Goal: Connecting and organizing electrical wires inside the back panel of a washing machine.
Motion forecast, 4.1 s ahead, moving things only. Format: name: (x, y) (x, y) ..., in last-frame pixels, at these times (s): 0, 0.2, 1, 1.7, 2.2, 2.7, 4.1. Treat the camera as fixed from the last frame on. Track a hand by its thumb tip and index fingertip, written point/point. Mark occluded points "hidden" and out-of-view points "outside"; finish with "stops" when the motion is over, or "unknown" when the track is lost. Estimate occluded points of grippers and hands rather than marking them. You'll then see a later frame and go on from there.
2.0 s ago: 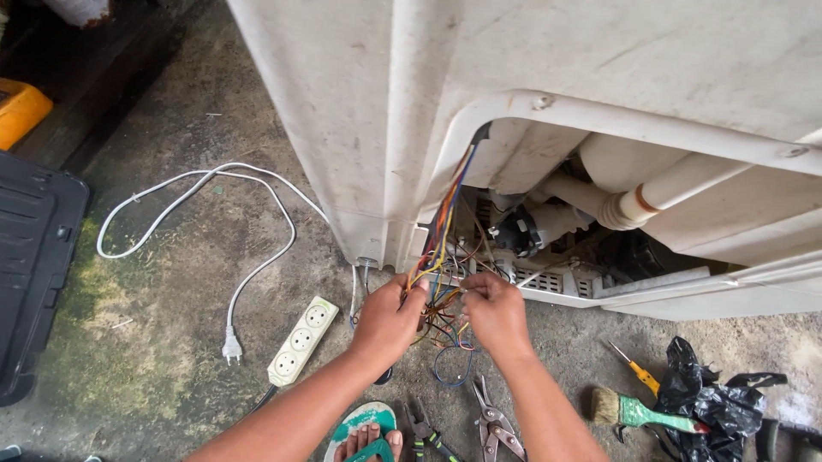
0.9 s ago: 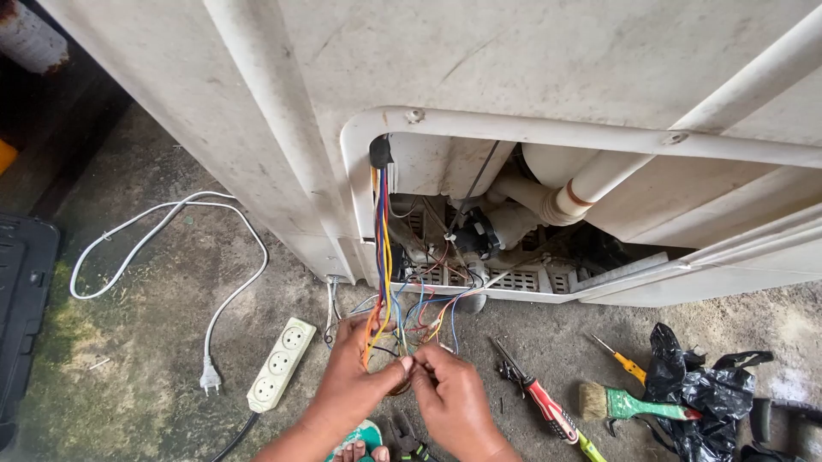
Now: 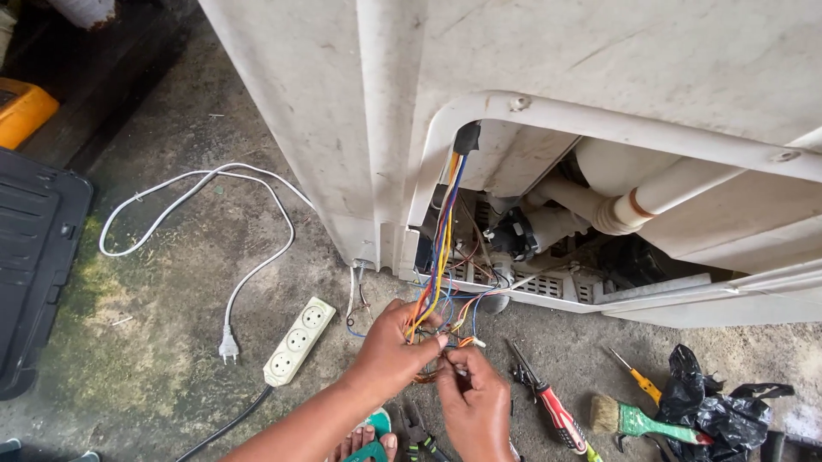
bundle of multicolored wires: (434, 305) (426, 307) (423, 298) (397, 289) (406, 296) (420, 299) (425, 293)
left hand: (440, 338)/(441, 323) (420, 323)/(420, 323) (429, 309)/(429, 314) (420, 298)/(414, 306) (424, 301)/(423, 306) (423, 308)/(424, 312) (411, 363)/(422, 333)
right hand: (445, 366)/(442, 371) (448, 361)/(446, 366) (427, 363)/(427, 370) (414, 245)/(409, 238) (425, 244)/(419, 241) (459, 346)/(458, 343) (440, 363)/(437, 355)

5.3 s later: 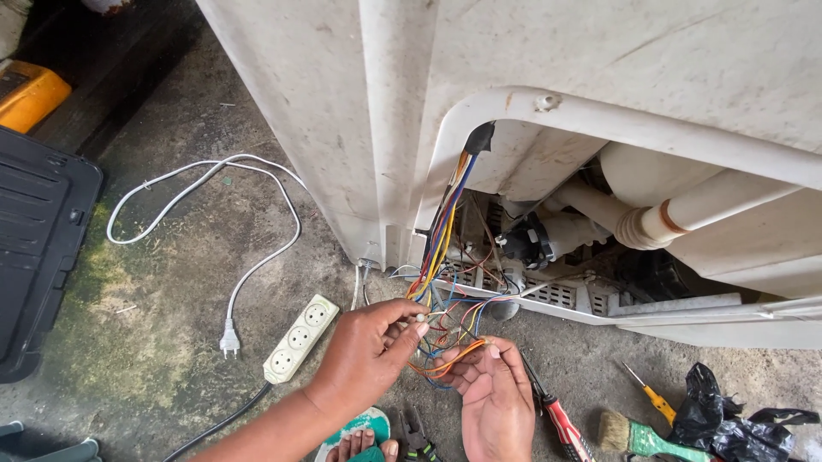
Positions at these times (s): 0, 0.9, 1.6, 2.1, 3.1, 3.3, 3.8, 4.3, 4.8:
left hand: (426, 327)/(430, 313) (417, 328)/(415, 316) (391, 321)/(387, 315) (397, 332)/(388, 335) (388, 287)/(392, 291) (384, 288)/(385, 297) (392, 315)/(391, 327) (391, 321)/(386, 334) (390, 323)/(381, 337)
right hand: (490, 352)/(479, 346) (461, 366)/(457, 346) (409, 377)/(415, 364) (410, 379)/(415, 363) (452, 405)/(460, 380) (438, 404)/(454, 370) (468, 390)/(469, 372) (493, 310)/(488, 308) (562, 376)/(566, 376)

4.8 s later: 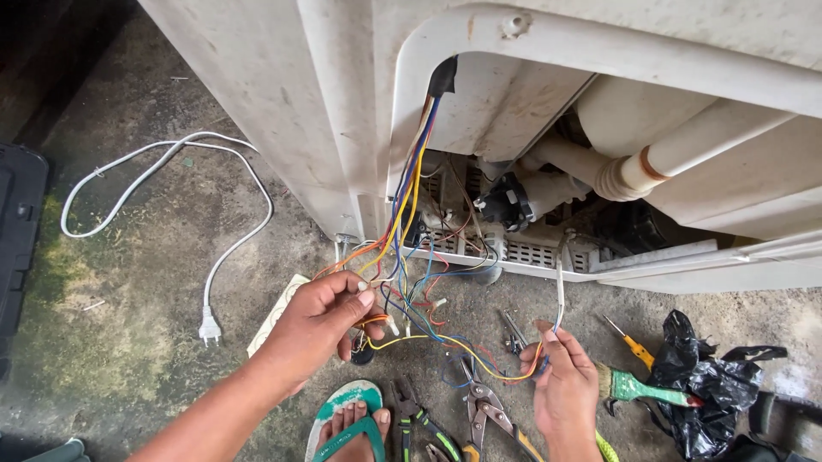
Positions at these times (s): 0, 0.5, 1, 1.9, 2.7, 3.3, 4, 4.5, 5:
right hand: (546, 335)/(549, 334) (582, 374)/(590, 363) (584, 402)/(596, 377) (513, 389)/(547, 347) (506, 368)/(513, 347) (481, 382)/(467, 364) (462, 330)/(462, 311) (476, 340)/(469, 328) (482, 314)/(478, 302)

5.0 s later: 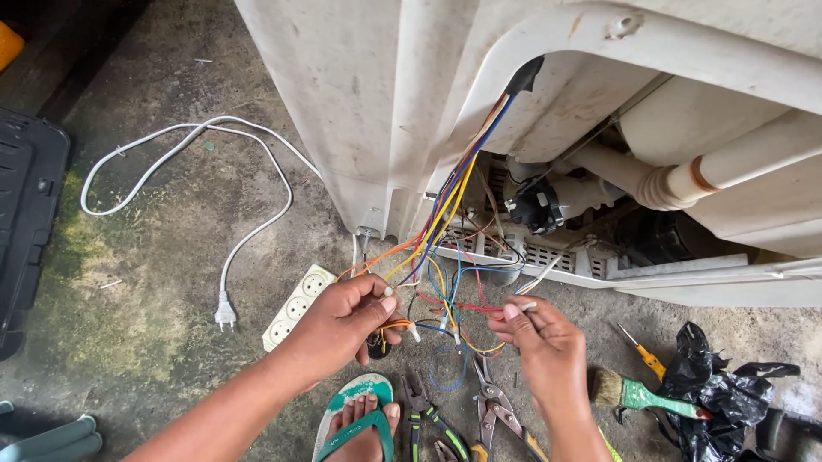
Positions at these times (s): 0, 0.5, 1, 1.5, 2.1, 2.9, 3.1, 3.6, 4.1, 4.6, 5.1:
left hand: (395, 303)/(392, 314) (394, 300)/(391, 313) (405, 305)/(403, 315) (407, 308)/(406, 317) (405, 310)/(404, 321) (397, 312)/(395, 322) (396, 311)/(394, 322) (398, 312)/(396, 321) (407, 313)/(413, 301) (414, 328)/(421, 277) (439, 379)/(452, 360)
right hand: (507, 316)/(504, 303) (525, 303)/(522, 307) (509, 323)/(510, 308) (527, 325)/(523, 316) (511, 356)/(537, 305) (476, 368)/(480, 355) (460, 379)/(461, 365) (487, 364)/(486, 357) (522, 359)/(519, 356) (537, 347)/(535, 342) (537, 343)/(534, 337)

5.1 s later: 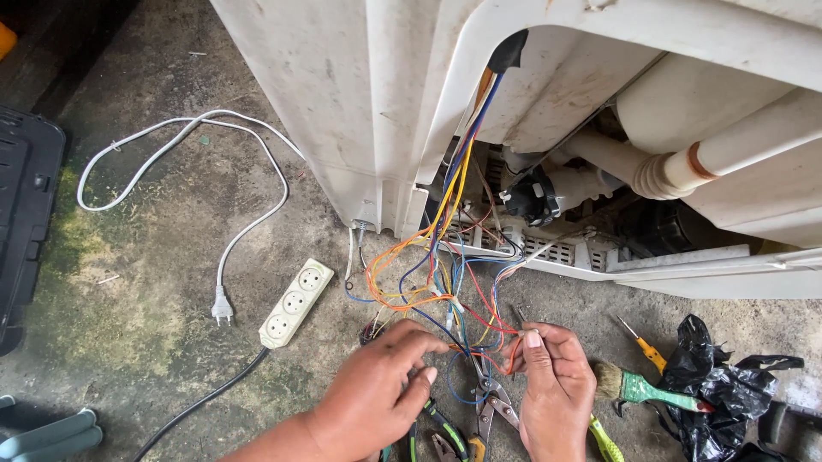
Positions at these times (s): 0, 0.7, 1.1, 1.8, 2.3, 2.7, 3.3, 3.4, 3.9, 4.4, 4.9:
bundle of multicolored wires: (426, 272) (431, 272) (428, 274) (422, 276) (417, 273) (418, 274) (416, 271) (415, 269) (412, 265) (411, 257) (412, 255)
left hand: (429, 373)/(443, 353) (413, 366)/(401, 310) (395, 357)/(394, 356) (377, 374)/(371, 380) (384, 359)/(391, 325) (374, 361)/(395, 328) (352, 348)/(348, 352) (348, 349)/(341, 351) (344, 342)/(344, 341) (340, 331)/(337, 330) (338, 332)/(336, 329)
right hand: (530, 336)/(527, 330) (530, 341)/(525, 337) (521, 346)/(515, 341) (515, 351)/(507, 344) (507, 348)/(500, 344) (496, 354)/(493, 351) (518, 349)/(516, 344) (515, 348)/(513, 345) (476, 349)/(476, 344) (483, 335)/(479, 344) (483, 334)/(478, 344)

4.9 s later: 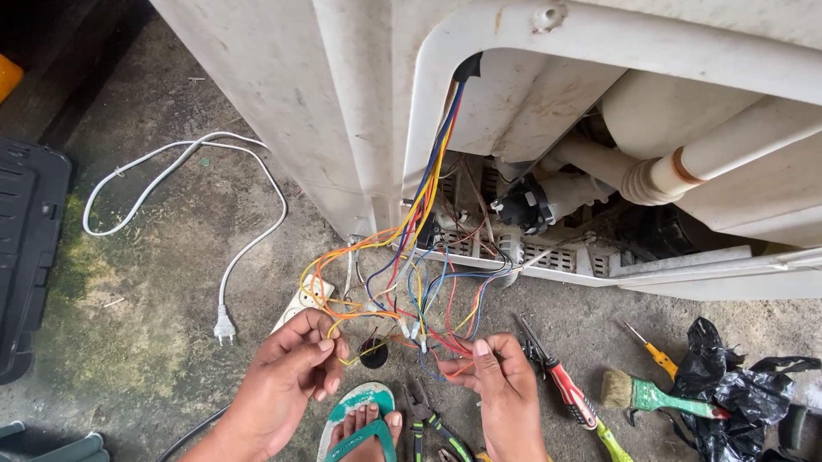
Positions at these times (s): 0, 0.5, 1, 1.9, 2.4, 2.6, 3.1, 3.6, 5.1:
green and black handled pliers: (424, 416) (424, 416) (424, 416) (424, 416) (424, 416) (424, 416) (424, 416) (431, 426) (463, 395)
left hand: (331, 348)/(329, 345) (340, 352)/(345, 353) (356, 365)/(363, 329) (477, 371)/(490, 348) (468, 357)/(474, 359) (465, 351)/(469, 358) (464, 342)/(463, 350) (462, 345)/(463, 350) (457, 340)/(459, 358)
right hand: (480, 344)/(476, 355) (506, 337)/(508, 349) (499, 349)/(505, 356) (497, 365)/(495, 356) (495, 358)/(488, 357) (501, 375)/(501, 365) outside/(488, 439) outside/(450, 444) (465, 414)/(467, 404)

